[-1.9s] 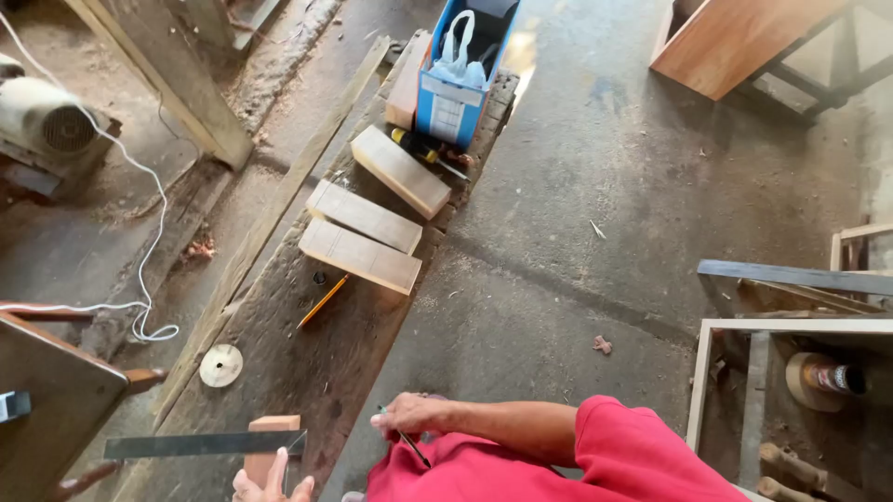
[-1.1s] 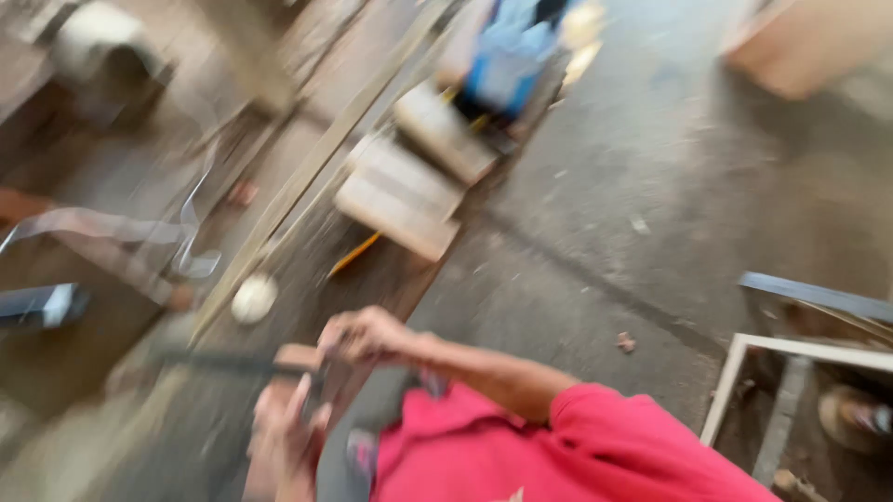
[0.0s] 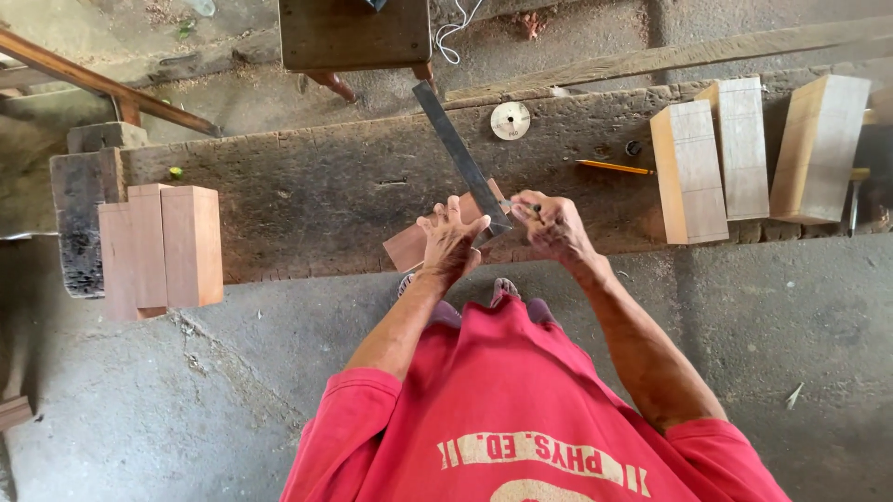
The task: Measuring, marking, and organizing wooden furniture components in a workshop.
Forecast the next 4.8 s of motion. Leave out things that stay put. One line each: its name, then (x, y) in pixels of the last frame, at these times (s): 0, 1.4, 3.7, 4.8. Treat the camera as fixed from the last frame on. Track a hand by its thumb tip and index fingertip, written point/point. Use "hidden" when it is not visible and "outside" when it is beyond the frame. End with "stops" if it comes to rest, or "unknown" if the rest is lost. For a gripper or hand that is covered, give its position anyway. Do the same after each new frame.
try square with dark steel blade: (463, 158) (519, 198) hidden (426, 159)
black and silver pen: (527, 209) (565, 280) hidden (479, 245)
reddish-brown wooden block: (442, 227) (196, 248) hidden (211, 221)
pale wooden block: (688, 172) (688, 172) (657, 170) (406, 180)
left hand: (477, 255)/(488, 221) (220, 275)/(170, 253) (630, 187)/(622, 183) (424, 211)/(407, 167)
right hand: (516, 209)/(513, 201) (561, 247)/(562, 242) unknown

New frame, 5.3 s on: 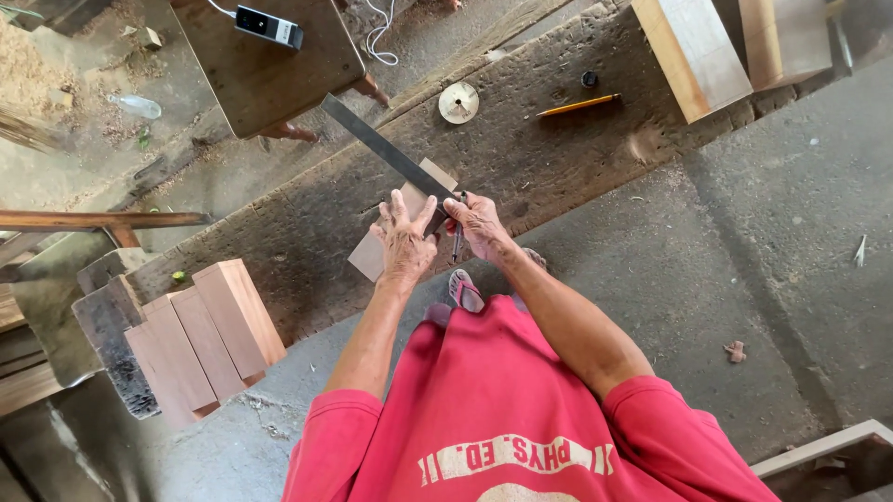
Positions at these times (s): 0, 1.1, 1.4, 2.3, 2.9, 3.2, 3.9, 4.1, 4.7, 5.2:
try square with dark steel blade: (392, 155) (390, 164) (395, 162) (392, 161) (388, 162) (387, 164) (387, 164) (399, 160) (427, 191) (425, 185)
black and silver pen: (459, 234) (462, 245) (461, 245) (461, 244) (498, 198) (446, 184) (487, 240) (486, 244) (520, 261) (504, 264)
pale wooden block: (402, 220) (407, 226) (411, 222) (412, 218) (402, 224) (395, 228) (395, 226) (401, 218) (438, 234) (445, 243)
left hand: (433, 242)/(434, 198) (443, 254)/(428, 205) (435, 253)/(436, 211) (434, 252)/(436, 210) (434, 251)/(434, 213) (430, 253)/(433, 215) (426, 252)/(430, 214) (429, 252)/(408, 201) (444, 270)/(420, 252) (474, 271)/(470, 230)
right hand: (446, 200)/(445, 205) (447, 214)/(446, 214) (446, 213)/(446, 215) (446, 211)/(446, 213) (487, 190)/(488, 190) (449, 189)/(445, 177) (457, 208)/(458, 218) (458, 204)/(459, 206) (495, 230)/(493, 229) (481, 231)/(478, 232)

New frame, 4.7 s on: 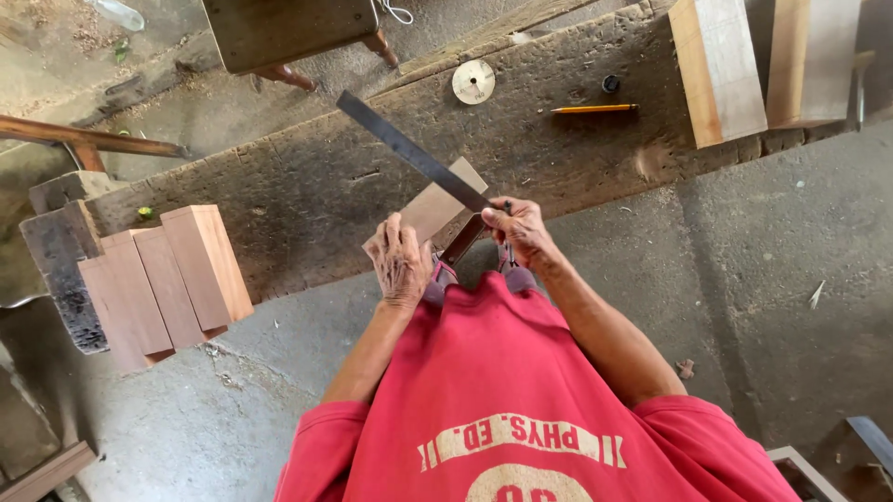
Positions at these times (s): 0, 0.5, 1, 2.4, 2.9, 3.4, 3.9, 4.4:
try square with dark steel blade: (419, 159) (418, 152) (418, 151) (456, 157) (821, 148) (858, 168) (866, 107) (746, 68)
black and silver pen: (508, 245) (490, 247) (494, 247) hidden (733, 299) (774, 277) (815, 255) (769, 220)
pale wooden block: (426, 212) (430, 223) (431, 225) (421, 229) (325, 208) (324, 182) stops
pale wooden block: (717, 67) (717, 67) (717, 67) (717, 67) (717, 67) (684, 37) (643, 77) (465, 155)
left hand: (428, 244)/(405, 223) (458, 250)/(460, 206) (456, 251)/(460, 207) (458, 248)/(431, 196) (344, 230)/(295, 215) (743, 34)/(660, 22) (614, 108)/(613, 67) (458, 184)/(453, 136)
right hand: (486, 210)/(484, 208) (472, 209)/(468, 210) (473, 206)/(468, 210) (509, 209)/(514, 202) (780, 265)/(782, 262) (865, 273)/(859, 267) (854, 224)/(854, 221) (798, 173)/(803, 167)

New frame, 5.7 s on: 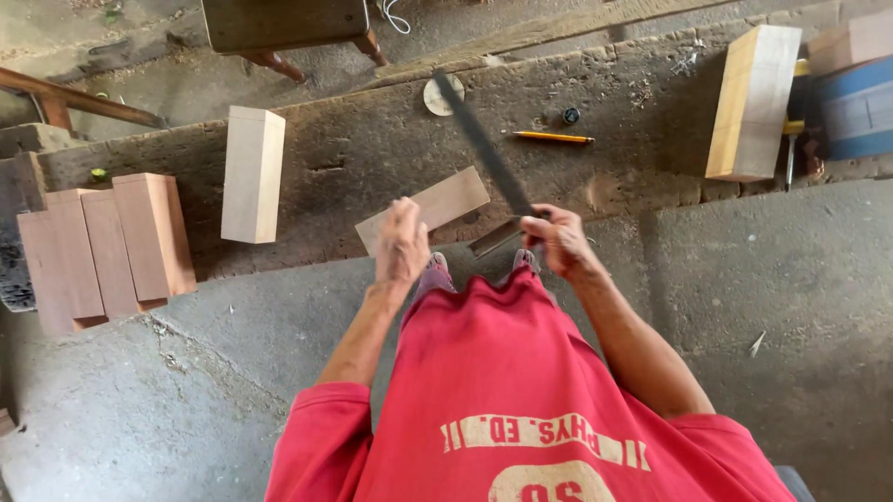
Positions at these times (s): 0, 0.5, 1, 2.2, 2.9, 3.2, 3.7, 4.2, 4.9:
try square with dark steel blade: (486, 151) (500, 154) (446, 151) (441, 149) (444, 148) (442, 145) (483, 147) (465, 161) (451, 145)
black and silver pen: hidden (550, 261) (486, 264) (558, 227) (501, 203) (508, 219) (518, 242) (527, 262) (497, 263)
left hand: (422, 229)/(417, 210) (407, 224)/(390, 201) (454, 255)/(469, 214) (458, 250)/(466, 214) (457, 249)/(469, 213) (456, 247)/(469, 211) (438, 244)/(419, 180) (448, 241)/(434, 206) (463, 244)/(477, 203)
right hand: (528, 220)/(526, 213) (537, 227)/(536, 224) (480, 223)/(478, 225) (557, 229)/(559, 222) (493, 201)/(495, 190) (508, 228)/(522, 234) (528, 211)/(523, 208) (517, 224)/(512, 224) (484, 221)/(484, 220)

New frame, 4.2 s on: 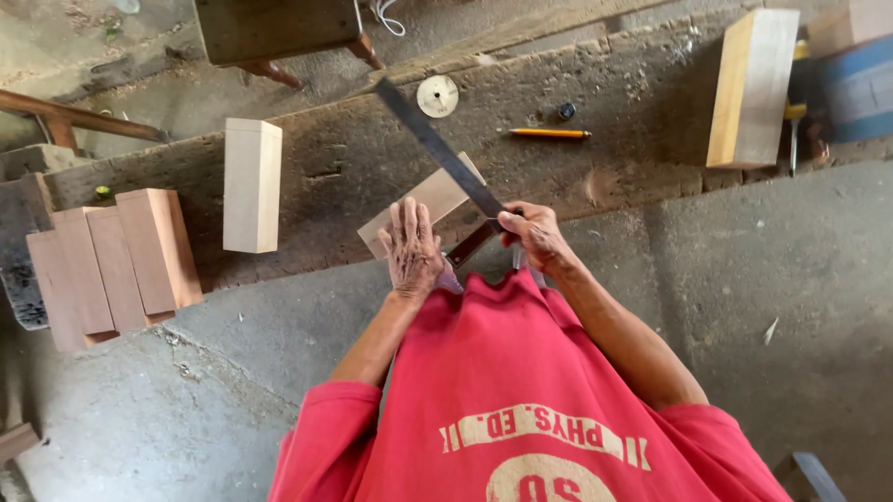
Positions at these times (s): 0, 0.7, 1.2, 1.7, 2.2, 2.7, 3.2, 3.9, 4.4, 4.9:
try square with dark steel blade: (444, 155) (428, 140) (429, 140) (428, 136) (427, 134) (424, 134) (418, 134) (420, 137) (593, 164) (693, 312)
black and silver pen: (516, 251) (487, 254) (488, 254) (489, 251) (485, 229) (481, 205) (477, 178) (488, 237) (645, 277) (688, 417)
pale wooden block: (421, 206) (436, 204) (439, 198) (442, 193) (450, 191) (427, 197) (406, 207) (424, 213) (329, 192) (335, 194)
left hand: (435, 237)/(418, 204) (451, 239)/(460, 196) (450, 238)/(461, 193) (448, 239)/(462, 194) (447, 237)/(461, 192) (452, 235)/(459, 193) (444, 235)/(458, 195) (456, 232)/(447, 185) (334, 224)/(294, 202) (729, 122)/(669, 77)
right hand: (503, 214)/(498, 214) (469, 213)/(469, 212) (470, 212)/(468, 207) (470, 211)/(468, 208) (469, 209)/(466, 201) (507, 223)/(519, 220) (473, 175)/(470, 162) (477, 198)/(474, 200) (644, 245)/(637, 243) (709, 385)/(699, 377)

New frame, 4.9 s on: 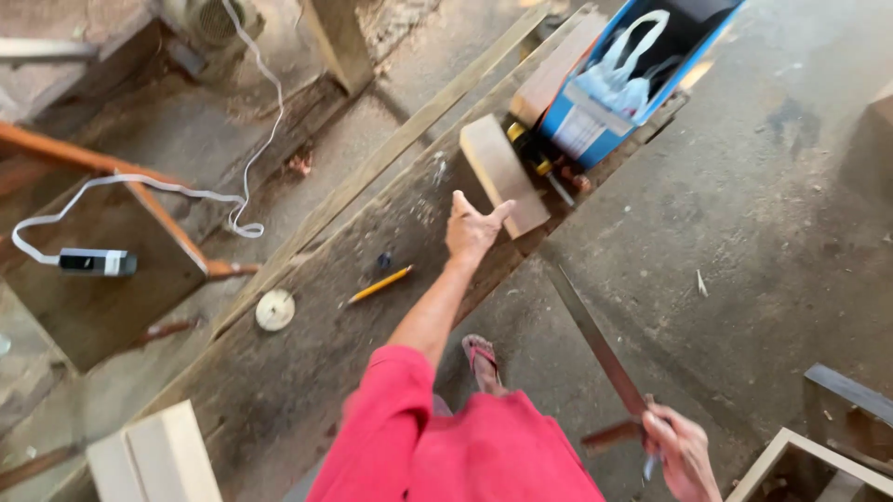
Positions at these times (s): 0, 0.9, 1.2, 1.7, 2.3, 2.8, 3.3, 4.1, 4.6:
try square with dark steel blade: (603, 349) (489, 241) (412, 248) (378, 288) (335, 325) (331, 327) stops
black and silver pen: (650, 457) (560, 342) (527, 357) (476, 381) (417, 409) (414, 409) (415, 408) (419, 371) (421, 345)
pale wooden block: (504, 176) (315, 357) (329, 360) (337, 372) (334, 410) (345, 398) (349, 396) (343, 401) (336, 405)
left hand: (510, 204)/(452, 189) (319, 394)/(299, 359) (343, 384)/(327, 361) (338, 395)/(317, 367) (392, 429)/(361, 374) (383, 412)/(379, 370) stops
right hand: (649, 415)/(641, 409) (558, 303)/(552, 300) (480, 305)/(477, 302) (442, 333)/(440, 330) (400, 373)/(400, 375) (395, 377)/(394, 368) (395, 374)/(393, 369) (414, 377)/(423, 372) (409, 339)/(420, 338)

